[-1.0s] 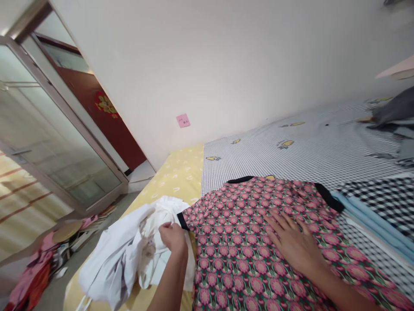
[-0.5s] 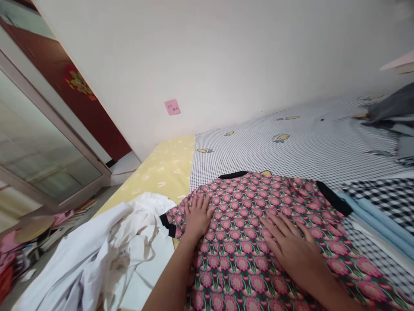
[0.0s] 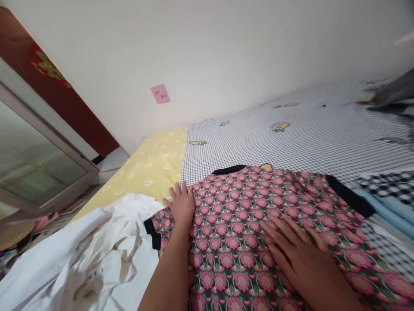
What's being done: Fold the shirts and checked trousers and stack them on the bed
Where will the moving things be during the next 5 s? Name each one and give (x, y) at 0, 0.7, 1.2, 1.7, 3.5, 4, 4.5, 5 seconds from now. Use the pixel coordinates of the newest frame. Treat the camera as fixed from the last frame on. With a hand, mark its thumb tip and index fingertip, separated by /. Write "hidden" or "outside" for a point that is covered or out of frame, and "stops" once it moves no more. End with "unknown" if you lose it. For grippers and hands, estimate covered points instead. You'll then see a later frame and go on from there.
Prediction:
pink floral shirt with black trim: (256, 246) (256, 246) (256, 246) (290, 260) (272, 255) (285, 245) (292, 263) (301, 270)
left hand: (189, 188)/(183, 182) (217, 239)/(211, 219) outside outside unknown
right hand: (272, 246)/(260, 226) (270, 239)/(259, 219) (280, 256)/(265, 231) outside (153, 294)/(151, 268) (193, 227)/(196, 203) outside unknown

